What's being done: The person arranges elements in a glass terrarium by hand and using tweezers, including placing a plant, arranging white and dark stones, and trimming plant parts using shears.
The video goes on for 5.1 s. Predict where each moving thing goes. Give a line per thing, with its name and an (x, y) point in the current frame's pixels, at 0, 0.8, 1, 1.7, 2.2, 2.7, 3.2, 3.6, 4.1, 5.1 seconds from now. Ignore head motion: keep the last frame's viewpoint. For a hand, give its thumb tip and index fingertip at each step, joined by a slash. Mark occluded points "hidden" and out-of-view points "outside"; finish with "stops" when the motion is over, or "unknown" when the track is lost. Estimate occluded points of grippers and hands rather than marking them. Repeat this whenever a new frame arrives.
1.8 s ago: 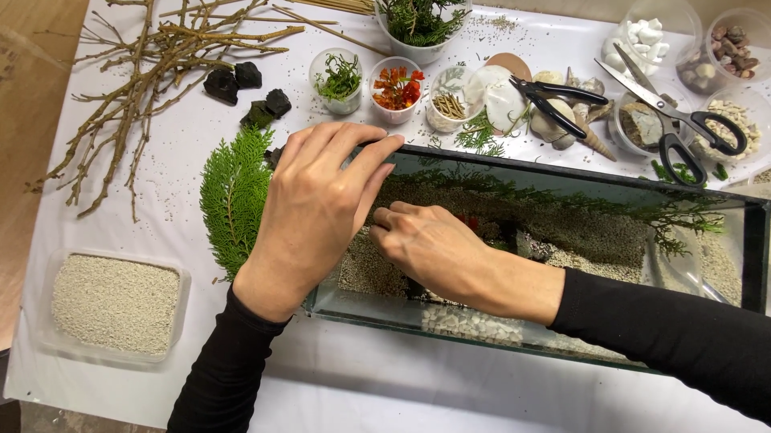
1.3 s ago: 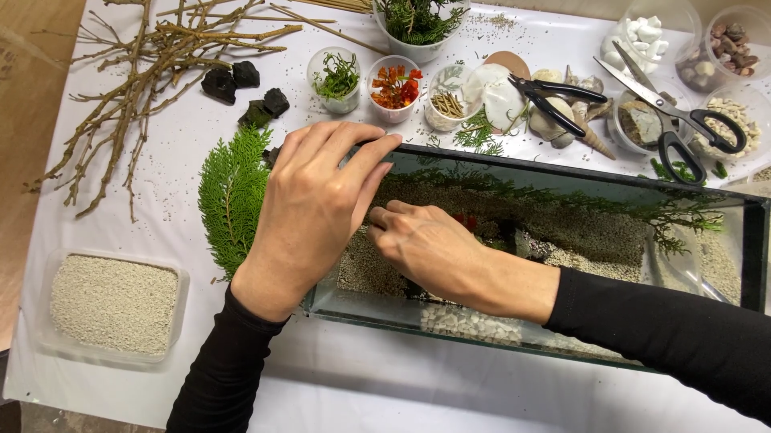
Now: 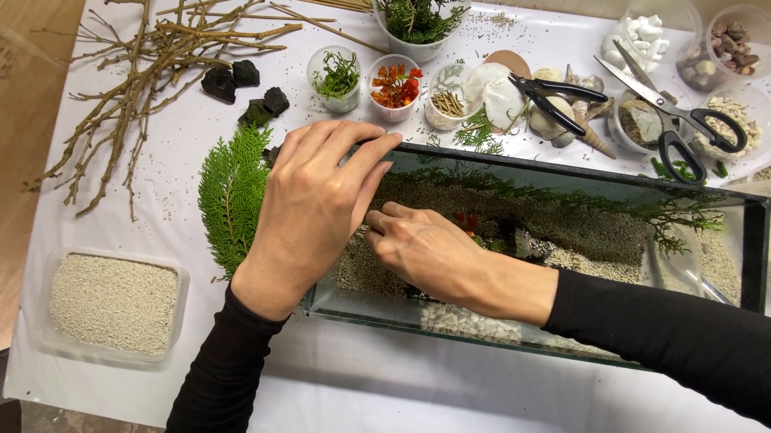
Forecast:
curved metal tweezers: hidden hidden hidden hidden (487, 219) (536, 105) (351, 51) (325, 55) (320, 49) (394, 16)
left hand: (385, 161)/(395, 136) (385, 162)/(395, 135) (384, 160)/(396, 136) (385, 164)/(396, 136) (386, 164)/(396, 134) (385, 164)/(396, 136) (379, 150)/(343, 135) (381, 151)/(348, 137) (380, 150)/(349, 136) (380, 151)/(349, 127)
right hand: (385, 242)/(391, 244) (387, 239)/(392, 247) (389, 237)/(397, 247) (453, 215)/(451, 239) (507, 219)/(495, 215) (500, 123)/(515, 98) (374, 28)/(384, 51) (359, 24)/(359, 48) (357, 41)/(356, 43) (369, 56)/(374, 52)

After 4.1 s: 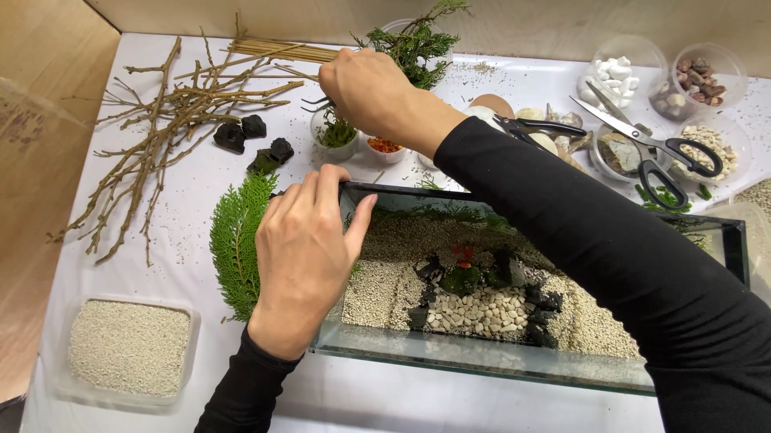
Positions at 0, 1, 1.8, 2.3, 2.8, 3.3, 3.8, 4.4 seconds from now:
curved metal tweezers: (318, 105) (379, 84) (497, 203) (493, 205) (469, 237) (465, 239) (451, 234) (444, 230)
thin green plant sprig: hidden (382, 129) (436, 225) (440, 229) (434, 242) (432, 244) (417, 232) (414, 226)
left hand: (374, 196)/(345, 185) (373, 197)/(344, 178) (419, 229)/(417, 212) (420, 233)/(420, 219) (409, 236)/(424, 235) (422, 235)/(422, 232) (415, 243)/(410, 234) (415, 239)/(409, 231)
right hand: (351, 96)/(351, 98) (358, 118)/(363, 113) (466, 231)/(458, 222) (464, 230)/(457, 224) (440, 255)/(439, 236) (444, 256)/(446, 252) (433, 246)/(425, 226) (427, 241)/(428, 223)

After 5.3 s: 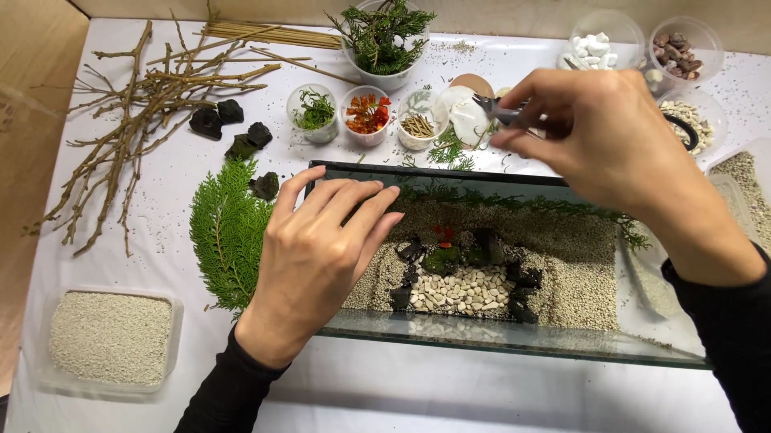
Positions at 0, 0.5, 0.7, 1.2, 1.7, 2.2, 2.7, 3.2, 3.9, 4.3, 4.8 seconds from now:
curved metal tweezers: (507, 114) (439, 212) (435, 217) (488, 189) (487, 179) (486, 172) (484, 177) (483, 144) hidden hidden hidden
black-handled cutting pliers: (488, 103) (488, 103) (488, 103) (488, 103) (488, 103) (488, 103) (488, 103) (488, 103) (488, 103) (505, 109) (502, 104)
thin green plant sprig: hidden hidden hidden (426, 211) (425, 205) (426, 200) (426, 203) (423, 196) (417, 189) stops
left hand: (398, 213)/(392, 191) (409, 226)/(410, 221) (402, 222)/(406, 223) (399, 215)/(394, 214) (394, 214)/(389, 218) (388, 209)/(384, 217) (392, 214)/(387, 218) (387, 209)/(381, 214) (390, 211)/(383, 206) stops
right hand: (492, 147)/(497, 116) (425, 243)/(442, 226) (417, 251)/(436, 233) (463, 239)/(444, 200) (461, 206)/(455, 185) (468, 201)/(457, 178) (462, 200)/(462, 195) (494, 156)/(463, 152) (490, 118)/(504, 78) (502, 153)/(536, 110) (507, 136)/(527, 98)

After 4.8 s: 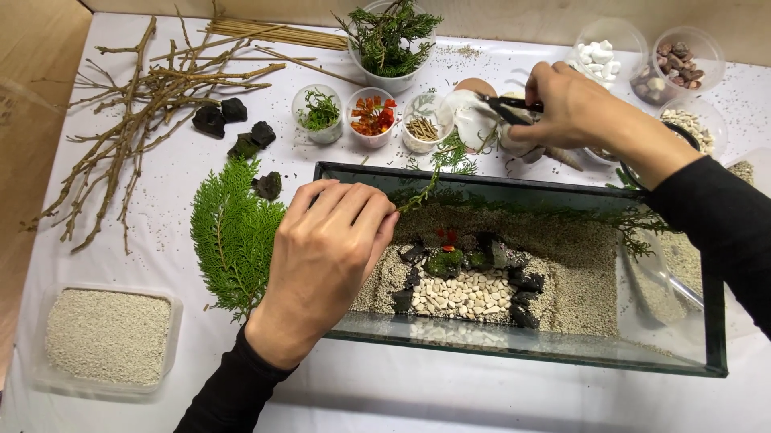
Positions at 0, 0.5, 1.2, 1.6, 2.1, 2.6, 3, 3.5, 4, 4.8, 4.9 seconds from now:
black-handled cutting pliers: (511, 109) (562, 174) (492, 234) (498, 229) (502, 230) (522, 206) (583, 106) (524, 103) (502, 117) stops
thin green plant sprig: (420, 192) (424, 196) (430, 205) (430, 206) (432, 206) (418, 209) (418, 206) (418, 204) stops
left hand: (393, 213)/(387, 208) (392, 208)/(384, 214) (380, 208)/(389, 210) (372, 208)/(388, 210) (373, 207)/(389, 210) (391, 208)/(388, 215) (395, 208)/(387, 211) (394, 207)/(387, 208) stops
right hand: (510, 141)/(530, 104) (555, 217)/(536, 190) (503, 274)/(485, 221) (505, 259)/(483, 219) (506, 256)/(485, 224) (526, 237)/(504, 204) (574, 136)/(573, 78) (510, 135)/(555, 104) (487, 153)/(526, 101) (474, 241)/(463, 221) (467, 235)/(452, 216)

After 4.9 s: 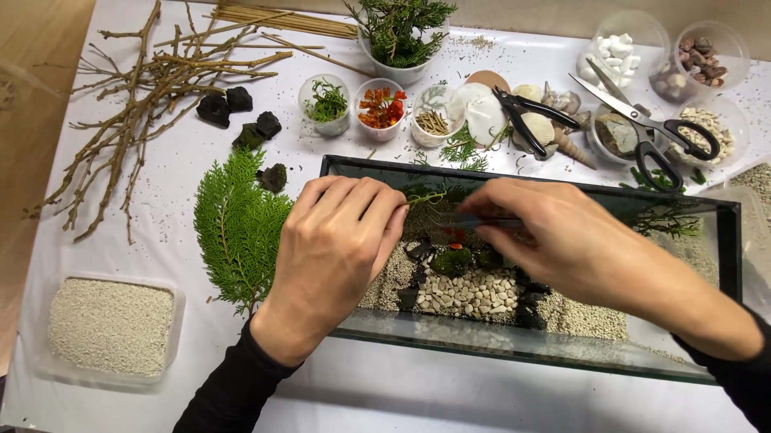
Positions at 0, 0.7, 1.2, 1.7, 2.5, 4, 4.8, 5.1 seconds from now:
curved metal tweezers: (477, 221) (459, 208) (453, 209) hidden hidden hidden hidden hidden
left hand: (401, 202)/(398, 204) (401, 204)/(396, 203) (401, 204)/(396, 205) (377, 196)/(371, 167) (355, 193)/(366, 162) stops
right hand: (479, 235)/(465, 214) (473, 218)/(454, 197) (468, 219)/(448, 201) (435, 274)/(408, 255) (388, 258)/(379, 263) (389, 258)/(374, 260) (383, 263)/(379, 265) (391, 257)/(396, 268)

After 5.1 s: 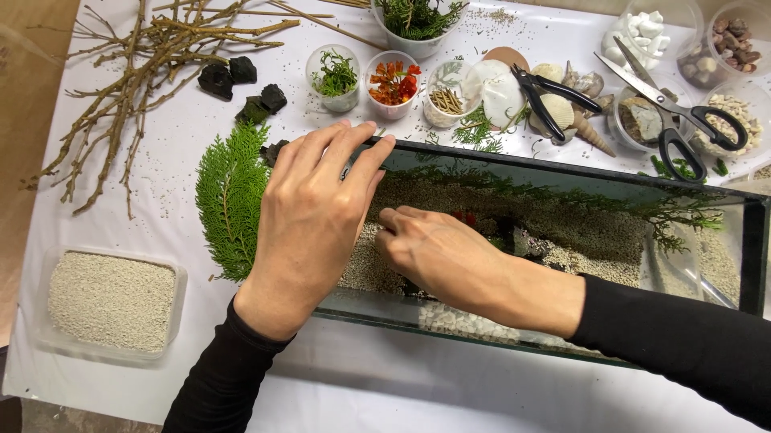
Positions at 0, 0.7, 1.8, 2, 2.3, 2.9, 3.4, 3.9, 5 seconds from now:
curved metal tweezers: hidden (486, 57) (321, 54) (315, 43) (353, 7) (531, 64) (574, 63) (610, 51) (589, 61)
branched green plant sprig: hidden hidden hidden hidden (342, 59) (463, 136) (490, 139) (540, 81) (515, 110)
left hand: (375, 166)/(387, 139) (349, 164)/(339, 122) (353, 171)/(351, 123) (352, 171)/(350, 122) (352, 169)/(349, 123) (413, 185)/(401, 142) (462, 170)/(462, 122) (390, 87)/(378, 75) (481, 139)/(487, 110)
right hand: (402, 239)/(407, 250) (509, 68)/(468, 61) (355, 25)/(345, 37) (347, 40)/(340, 31) (340, 26)/(347, 31) (490, 102)/(500, 112) (535, 99)/(537, 112) (568, 58)/(576, 77) (548, 88)/(563, 102)

